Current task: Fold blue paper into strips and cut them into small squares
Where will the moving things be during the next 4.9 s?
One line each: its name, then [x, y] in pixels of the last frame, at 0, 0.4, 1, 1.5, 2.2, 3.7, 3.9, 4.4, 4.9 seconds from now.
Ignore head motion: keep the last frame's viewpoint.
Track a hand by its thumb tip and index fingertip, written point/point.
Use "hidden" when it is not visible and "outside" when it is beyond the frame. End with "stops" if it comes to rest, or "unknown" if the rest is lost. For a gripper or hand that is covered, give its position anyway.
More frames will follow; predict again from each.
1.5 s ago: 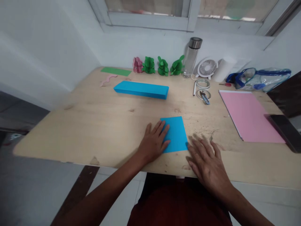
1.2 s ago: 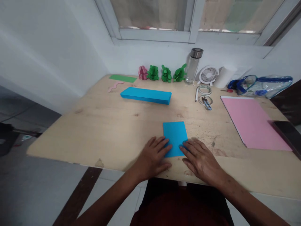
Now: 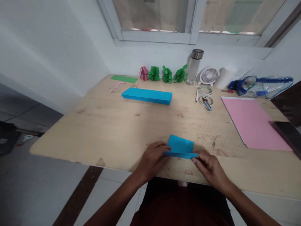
left hand: [167, 156]/[171, 152] [166, 152]/[166, 146] [180, 173]/[181, 153] [182, 172]/[181, 150] stops
right hand: [193, 160]/[193, 165] [194, 156]/[198, 164] [193, 157]/[194, 140] [193, 159]/[189, 150] [193, 158]/[189, 151] [185, 174]/[181, 162] [191, 174]/[186, 164] [189, 174]/[184, 162] [194, 177]/[190, 162]

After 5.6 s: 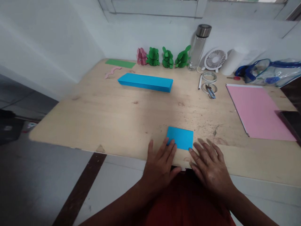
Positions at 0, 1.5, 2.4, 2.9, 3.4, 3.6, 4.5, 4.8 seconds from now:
folded blue paper strip: [180, 137] [183, 144] stops
left hand: [183, 168]/[178, 147] [166, 152]/[167, 153] [166, 154]/[165, 138] [184, 170]/[181, 148] [175, 170]/[177, 150] [167, 171]/[175, 154] [167, 170]/[173, 151] [166, 169]/[172, 151]
right hand: [192, 164]/[189, 151] [200, 157]/[194, 152] [195, 148]/[197, 132] [193, 151]/[188, 139] [189, 159]/[184, 146] [189, 159]/[184, 146] [188, 160]/[184, 146] [177, 165]/[172, 153]

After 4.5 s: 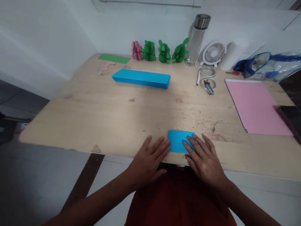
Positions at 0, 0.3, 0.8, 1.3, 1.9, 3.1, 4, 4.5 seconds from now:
folded blue paper strip: [181, 141] [181, 141] [183, 142] [181, 141] [189, 124] [187, 127] [187, 120] [191, 122]
left hand: [166, 168]/[172, 149] [165, 167]/[171, 149] [165, 166]/[172, 149] [172, 150]/[174, 143] [180, 123]/[182, 120] [188, 125]/[188, 119] [179, 132]/[178, 114] [185, 139]/[179, 115]
right hand: [187, 157]/[183, 144] [176, 163]/[171, 151] [199, 167]/[194, 155] [186, 156]/[183, 142] [197, 128]/[190, 133] [189, 132]/[190, 114] [202, 122]/[191, 124] [208, 128]/[190, 122]

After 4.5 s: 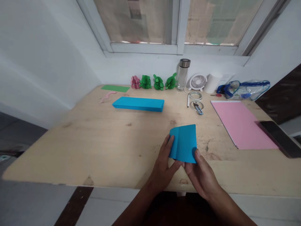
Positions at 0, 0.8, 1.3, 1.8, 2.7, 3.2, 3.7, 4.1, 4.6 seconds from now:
folded blue paper strip: [183, 144] [187, 141] [174, 143] [175, 152] [178, 153] [177, 152] [175, 149] [172, 144] [174, 144]
blue and black thread snips: [198, 109] [198, 109] [198, 109] [198, 109] [198, 109] [198, 109] [198, 108] [215, 137] [210, 171]
left hand: [179, 160]/[172, 138] [175, 149]/[173, 135] [156, 132]/[158, 130] [155, 130]/[146, 118] [175, 166]/[180, 158] [181, 187]/[185, 167] [178, 180]/[187, 165] [175, 163]/[176, 151] [176, 151]/[176, 153]
right hand: [197, 149]/[182, 143] [187, 147]/[188, 152] [186, 160]/[188, 171] [186, 174]/[194, 190] [187, 174]/[195, 190] [207, 123]/[206, 124] [198, 111]/[200, 109] [219, 143]/[216, 138] [213, 182]/[209, 166]

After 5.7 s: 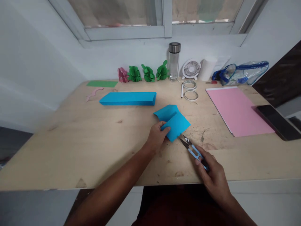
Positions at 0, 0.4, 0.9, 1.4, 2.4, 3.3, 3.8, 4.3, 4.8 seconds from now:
folded blue paper strip: [173, 122] [172, 123] [171, 121] [171, 122] [172, 121] [174, 122] [164, 116] [153, 115] [154, 114]
blue and black thread snips: [193, 151] [194, 153] [188, 157] [187, 158] [187, 161] [208, 146] [187, 114] [186, 115] [185, 117]
left hand: [169, 127]/[169, 129] [174, 132]/[180, 120] [177, 130]/[183, 122] [179, 133]/[184, 123] [180, 127]/[185, 126] [180, 121]/[183, 114] [168, 113]/[169, 104] [164, 117]/[165, 108] [165, 114]/[168, 111]
right hand: [197, 162]/[195, 147] [197, 165]/[195, 149] [193, 167]/[190, 152] [191, 169]/[188, 155] [192, 172]/[190, 158] [211, 154]/[210, 143] [184, 112]/[187, 109] unknown

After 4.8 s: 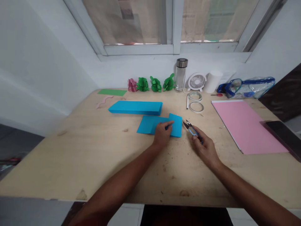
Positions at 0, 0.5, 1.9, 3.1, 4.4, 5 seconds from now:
blue and black thread snips: [192, 131] [189, 143] [185, 139] [185, 136] [187, 137] [188, 138]
left hand: [171, 126]/[174, 122] [170, 124]/[174, 120] [179, 133]/[179, 123] [180, 131]/[179, 121] [182, 130]/[183, 122] [183, 132]/[183, 122]
right hand: [193, 136]/[192, 127] [190, 149]/[187, 137] [187, 143]/[186, 137] [187, 140]/[188, 134] [189, 142]/[189, 135] [189, 141]/[190, 138]

